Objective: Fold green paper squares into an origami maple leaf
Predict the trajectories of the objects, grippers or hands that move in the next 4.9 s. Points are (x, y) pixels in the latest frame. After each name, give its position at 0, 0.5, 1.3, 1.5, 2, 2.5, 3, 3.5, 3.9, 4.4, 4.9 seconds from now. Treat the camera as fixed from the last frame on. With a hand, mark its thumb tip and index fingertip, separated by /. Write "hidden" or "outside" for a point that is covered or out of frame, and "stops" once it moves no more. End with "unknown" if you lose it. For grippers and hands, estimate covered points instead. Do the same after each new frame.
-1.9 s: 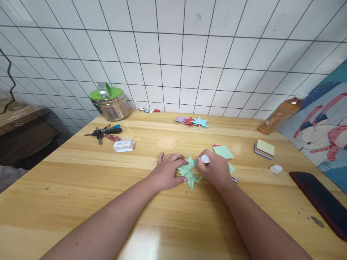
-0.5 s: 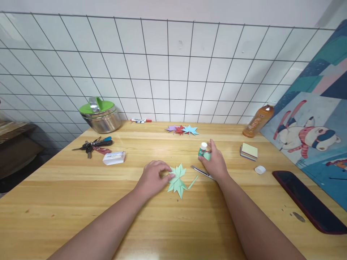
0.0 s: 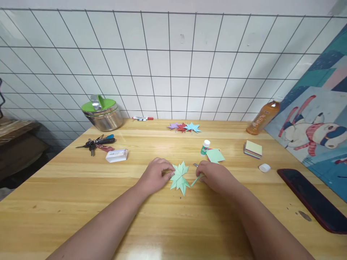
green origami maple leaf: (180, 177) (180, 177) (180, 177) (180, 177) (180, 177) (180, 177) (179, 179) (182, 183) (181, 186) (182, 184) (182, 182)
thin green paper stem: (196, 180) (187, 173) (184, 176) (185, 176) (186, 177) (189, 178) (183, 189) (182, 195) stops
small green paper strip: (220, 169) (220, 169) (220, 169) (220, 169) (220, 169) (220, 169) (220, 169) (198, 177) (182, 180) stops
left hand: (173, 172)/(176, 172) (172, 174)/(177, 172) (176, 179)/(182, 174) (175, 178)/(182, 178) (177, 180)/(182, 180) (183, 187)/(174, 173) (169, 184)/(179, 169) (176, 192)/(182, 176) (181, 183)/(180, 174) (178, 177)/(175, 181) (177, 174)/(174, 178)
right hand: (206, 178)/(200, 178) (194, 172)/(192, 177) (194, 174)/(191, 179) (194, 175)/(191, 180) (194, 175)/(191, 176) (231, 153)/(233, 157) (230, 173)/(230, 173) (203, 183)/(204, 177) (192, 183)/(191, 181) (186, 180)/(188, 180) (186, 177)/(188, 178)

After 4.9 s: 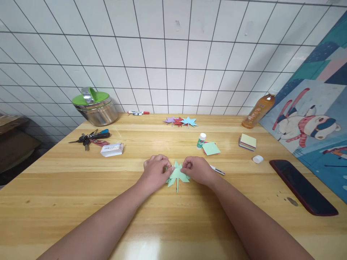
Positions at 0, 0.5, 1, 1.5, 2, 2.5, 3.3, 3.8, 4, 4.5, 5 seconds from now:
green origami maple leaf: (178, 175) (178, 175) (178, 174) (178, 173) (181, 173) (181, 173) (181, 173) (181, 173) (181, 173) (174, 178) (178, 165)
left hand: (173, 167)/(171, 171) (172, 168)/(171, 170) (175, 179)/(176, 175) (174, 178)/(175, 179) (177, 183)/(182, 179) (178, 193)/(186, 175) (181, 198)/(186, 175) (183, 193)/(187, 171) (183, 193)/(187, 170) (160, 153)/(161, 143) (165, 155)/(163, 146)
right hand: (182, 170)/(184, 171) (183, 170)/(184, 171) (183, 171)/(185, 171) (183, 171)/(184, 171) (186, 170)/(184, 162) (189, 163)/(187, 162) (187, 162)/(186, 163) (188, 160)/(187, 161) (191, 158)/(191, 160) (184, 187)/(183, 186) (189, 168)/(189, 169)

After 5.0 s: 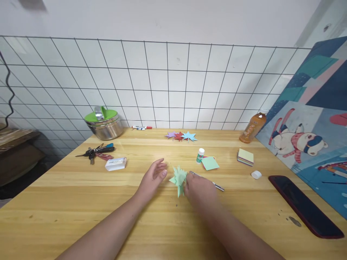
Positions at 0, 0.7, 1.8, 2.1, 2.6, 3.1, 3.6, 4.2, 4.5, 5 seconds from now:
green origami maple leaf: (179, 180) (173, 172) (170, 172) (168, 173) (171, 173) (167, 178) (178, 164) (169, 172) (169, 171) (173, 175)
thin green paper stem: hidden (182, 178) (175, 177) (174, 178) (176, 177) (172, 181) (173, 179) (174, 177) (173, 178) hidden
left hand: (166, 169)/(165, 160) (171, 174)/(175, 174) (170, 172)/(172, 168) (170, 172)/(171, 170) (167, 170)/(168, 167) (168, 173)/(168, 174) (157, 165)/(164, 161) (168, 172)/(170, 169) (168, 171)/(166, 161) (175, 178)/(167, 160)
right hand: (189, 183)/(189, 184) (180, 179)/(180, 179) (175, 178)/(177, 180) (174, 181)/(177, 184) (177, 178)/(180, 181) (176, 182)/(176, 185) (184, 171)/(182, 173) (176, 179)/(176, 183) (175, 181)/(174, 176) (177, 177)/(180, 179)

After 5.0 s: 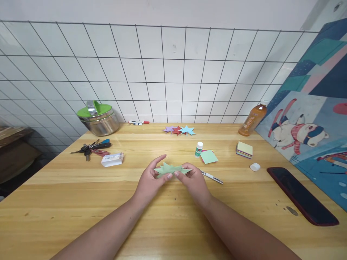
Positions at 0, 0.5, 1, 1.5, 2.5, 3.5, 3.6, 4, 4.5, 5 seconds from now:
green origami maple leaf: (171, 170) (172, 185) (168, 188) (172, 185) (173, 187) (167, 163) (167, 163) (167, 162) (171, 153) (185, 127)
thin green paper stem: hidden hidden hidden (172, 174) (171, 170) (170, 172) (170, 172) (169, 172) (174, 162) (184, 133)
left hand: (173, 173)/(165, 155) (163, 179)/(168, 169) (165, 182)/(171, 172) (162, 180)/(170, 181) (161, 180)/(170, 180) (164, 166)/(166, 160) (165, 167)/(167, 161) (164, 166)/(166, 161) (148, 155)/(144, 148) (154, 153)/(154, 150)
right hand: (174, 172)/(178, 173) (178, 183)/(170, 181) (181, 180)/(172, 187) (182, 178)/(173, 183) (181, 179)/(176, 178) (174, 176)/(172, 181) (174, 175)/(172, 180) (173, 176)/(171, 176) (177, 164)/(177, 169) (185, 135)/(184, 137)

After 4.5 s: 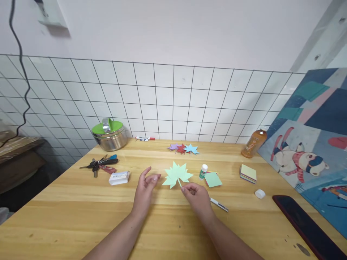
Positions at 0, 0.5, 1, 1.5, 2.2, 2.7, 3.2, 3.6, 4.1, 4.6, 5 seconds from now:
green origami maple leaf: (177, 174) (190, 146) (194, 148) stops
thin green paper stem: (180, 184) (189, 152) (194, 154) (193, 153) hidden hidden hidden hidden hidden hidden hidden
silver utility knife: (218, 204) (218, 204) (218, 204) (218, 204) (210, 186) (217, 203) (241, 202) stops
green paper square: (213, 180) (213, 180) (213, 180) (213, 180) (213, 180) (213, 180) (211, 181) (217, 176) (218, 177) (215, 180) (176, 201)
left hand: (156, 176)/(151, 168) (162, 174)/(161, 170) (164, 176)/(164, 174) (164, 176)/(165, 175) (163, 176)/(165, 182) (162, 178)/(164, 181) (164, 180)/(166, 185) (165, 180)/(167, 183) (164, 182)/(166, 185) (171, 184)/(185, 197) (175, 198)/(179, 199)
right hand: (183, 187)/(183, 192) (190, 155)/(189, 156) (194, 156)/(197, 156) (194, 155)/(195, 156) (182, 199)/(179, 202) (223, 203)/(218, 205) (216, 186)/(209, 177) (223, 179)/(221, 178) (222, 178)/(221, 179) (222, 186)/(216, 180) (184, 215)/(174, 211)

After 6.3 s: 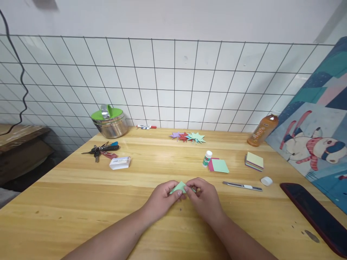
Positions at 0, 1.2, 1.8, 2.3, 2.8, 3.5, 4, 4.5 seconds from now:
green paper square: (179, 188) (181, 188) (181, 188) (181, 186) (183, 183) (181, 181) (178, 178) (185, 184)
left hand: (183, 191)/(186, 193) (183, 190)/(183, 200) (183, 191)/(182, 201) (182, 190)/(181, 201) (181, 187)/(182, 195) (179, 184)/(180, 193) (177, 182)/(177, 190) (182, 190)/(183, 200)
right hand: (188, 187)/(185, 191) (188, 185)/(185, 190) (188, 186)/(186, 189) (186, 188)/(185, 180) (180, 189)/(183, 188) (189, 182)/(193, 188) (199, 174)/(195, 178) (185, 185)/(188, 191)

